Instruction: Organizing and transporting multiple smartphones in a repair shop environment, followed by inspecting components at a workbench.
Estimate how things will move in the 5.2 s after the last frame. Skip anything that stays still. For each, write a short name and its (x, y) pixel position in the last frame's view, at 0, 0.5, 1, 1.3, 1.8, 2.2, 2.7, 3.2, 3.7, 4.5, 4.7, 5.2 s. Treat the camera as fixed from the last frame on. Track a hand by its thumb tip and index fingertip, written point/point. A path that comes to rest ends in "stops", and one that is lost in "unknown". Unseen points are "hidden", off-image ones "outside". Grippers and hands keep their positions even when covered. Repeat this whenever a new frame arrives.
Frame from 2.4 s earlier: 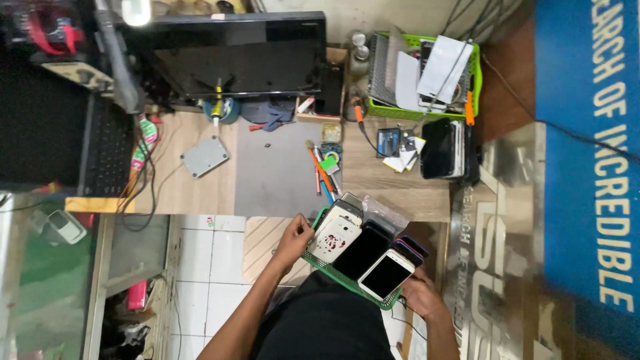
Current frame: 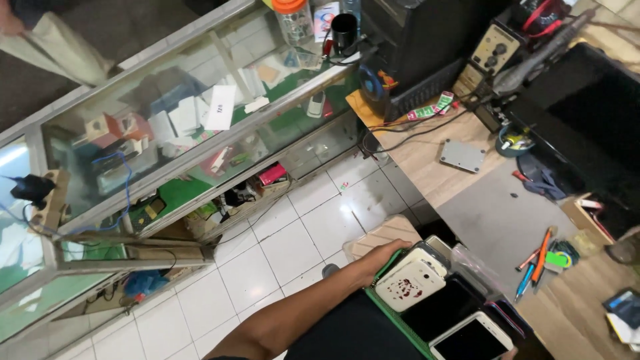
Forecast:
green basket of smartphones: (442, 308) (420, 320) (427, 333) (430, 341) (440, 345) (417, 332) (388, 321) (369, 312) (336, 295) (342, 296) (345, 300) (373, 315)
left hand: (413, 243)/(411, 259) (403, 251)/(406, 268) (403, 262)/(392, 263) (415, 324)/(395, 270) (418, 315)/(406, 272) (378, 265)/(388, 263) (353, 265)/(362, 257) (339, 287)/(344, 245) (299, 278)/(307, 239) (312, 253)/(325, 230) (318, 228)/(339, 241) (360, 246)/(367, 265)

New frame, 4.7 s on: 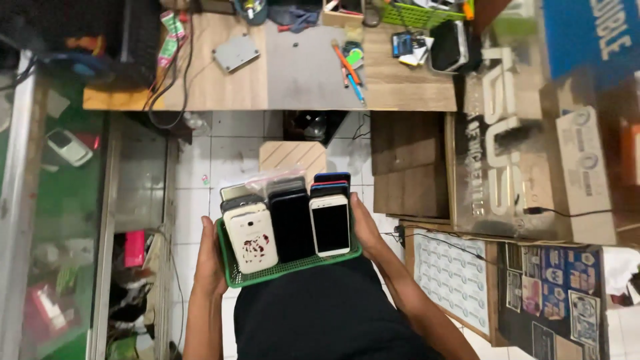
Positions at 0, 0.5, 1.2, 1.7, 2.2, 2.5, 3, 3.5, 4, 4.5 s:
green basket of smartphones: (290, 232) (315, 214) (340, 190) (346, 186) (340, 197) (337, 201) (321, 240) outside outside outside
left hand: (205, 220)/(235, 208) (250, 191)/(273, 196) (273, 175)/(298, 181) (280, 176)/(303, 185) (270, 206)/(295, 207) (268, 221)/(292, 215) (265, 289)/(284, 267) outside outside outside
right hand: (352, 192)/(349, 190) (382, 184)/(377, 185) (400, 154)/(388, 159) (402, 144)/(392, 151) (384, 141)/(373, 145) (373, 138)/(358, 142) (322, 173)/(325, 172) (250, 355)/(255, 322) outside outside

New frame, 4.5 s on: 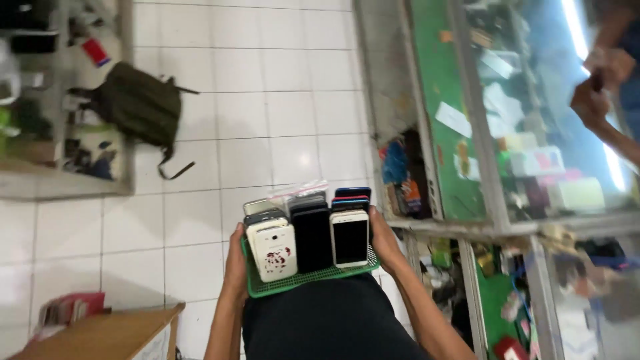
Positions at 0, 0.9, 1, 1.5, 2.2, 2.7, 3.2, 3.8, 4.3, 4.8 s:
green basket of smartphones: (311, 243) (157, 71) (145, 59) outside outside (138, 3) (132, 45) (127, 65) (123, 64) (121, 65)
dark olive backpack: (140, 106) (140, 106) (140, 106) (140, 106) (140, 106) (140, 106) (140, 106) (140, 106) (149, 106) (163, 113)
left hand: (240, 225)/(264, 222) (44, 17)/(81, 63) outside/(63, 35) outside outside/(53, 0) (92, 3)/(101, 16) (111, 54)/(110, 52) (101, 78)/(104, 77) (128, 73)/(124, 78) (155, 86)/(146, 89)
right hand: (373, 209)/(366, 203) (219, 48)/(229, 61) (216, 56)/(218, 56) outside (168, 2)/outside (177, 9)/outside (157, 45)/(152, 35) (148, 62)/(143, 53) stops

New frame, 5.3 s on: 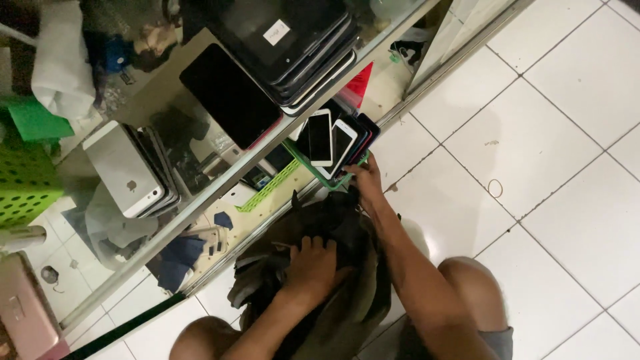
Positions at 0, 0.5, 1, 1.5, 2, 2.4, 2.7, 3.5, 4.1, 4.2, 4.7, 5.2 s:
green basket of smartphones: (327, 143) (332, 138) (329, 135) (323, 130) (322, 129) (318, 127) (318, 125) (318, 125) (318, 125) (318, 125) (318, 125) hidden
dark olive backpack: (315, 280) (317, 249) stops
left hand: (348, 268)/(329, 245) (332, 128)/(315, 123) (327, 134)/(308, 113) (319, 137)/(304, 111) (320, 137)/(307, 112) (320, 138)/(304, 112) (333, 136)/(321, 119) unknown
right hand: (344, 168)/(357, 147) (339, 158)/(359, 147) (341, 157)/(356, 138) (334, 144)/(349, 129) (330, 146)/(345, 134) (353, 161)/(366, 149) (406, 159)/(409, 152) outside unknown

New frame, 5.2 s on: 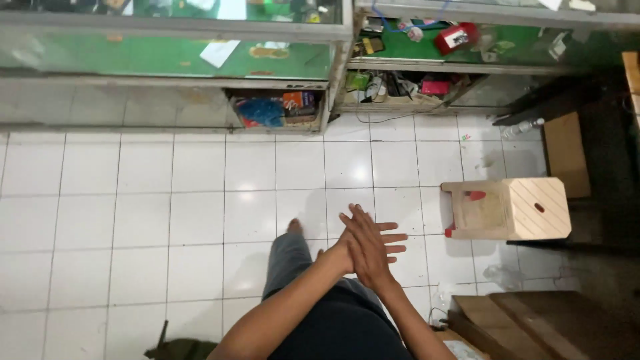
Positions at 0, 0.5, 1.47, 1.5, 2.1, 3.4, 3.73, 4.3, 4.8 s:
left hand: (364, 211)/(389, 226) (468, 156)/(477, 159) (485, 165)/(470, 159) (497, 162)/(483, 157) outside outside outside outside outside
right hand: (354, 234)/(348, 210) (470, 236)/(444, 233) (638, 259)/(621, 255) (639, 257)/(624, 253) outside outside outside outside outside

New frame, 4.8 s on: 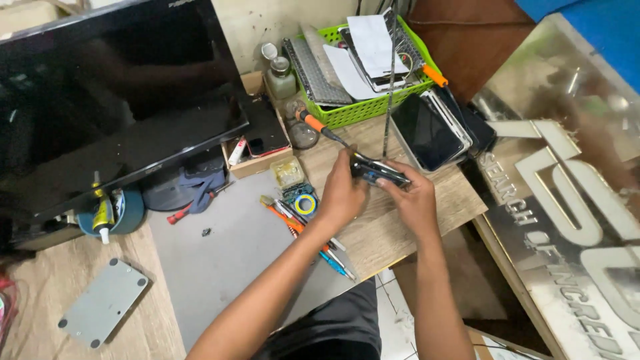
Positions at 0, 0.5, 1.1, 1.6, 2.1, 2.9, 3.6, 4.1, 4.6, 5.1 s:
stack of phone batteries: (379, 171) (377, 181) (376, 183) (375, 185) (378, 185) (382, 188) (381, 188) (377, 182) (373, 180) (379, 180)
single black phone battery: hidden hidden hidden hidden hidden (346, 193) (182, 189) (177, 185) stops
left hand: (363, 183)/(353, 148) (354, 183)/(365, 164) (368, 177)/(360, 174) (364, 190)/(355, 182) (359, 188)/(350, 179) (338, 198)/(333, 190) (173, 198)/(160, 184) (353, 208)/(331, 164) (361, 191)/(355, 156) (366, 188)/(363, 174)
right hand: (374, 183)/(384, 164) (390, 192)/(396, 170) (389, 195)/(391, 182) (392, 206)/(391, 204) (392, 205)/(392, 198) (387, 194)/(401, 173) (389, 193)/(386, 172) (388, 187)/(387, 164) (380, 189)/(384, 163) (381, 188)/(384, 162)

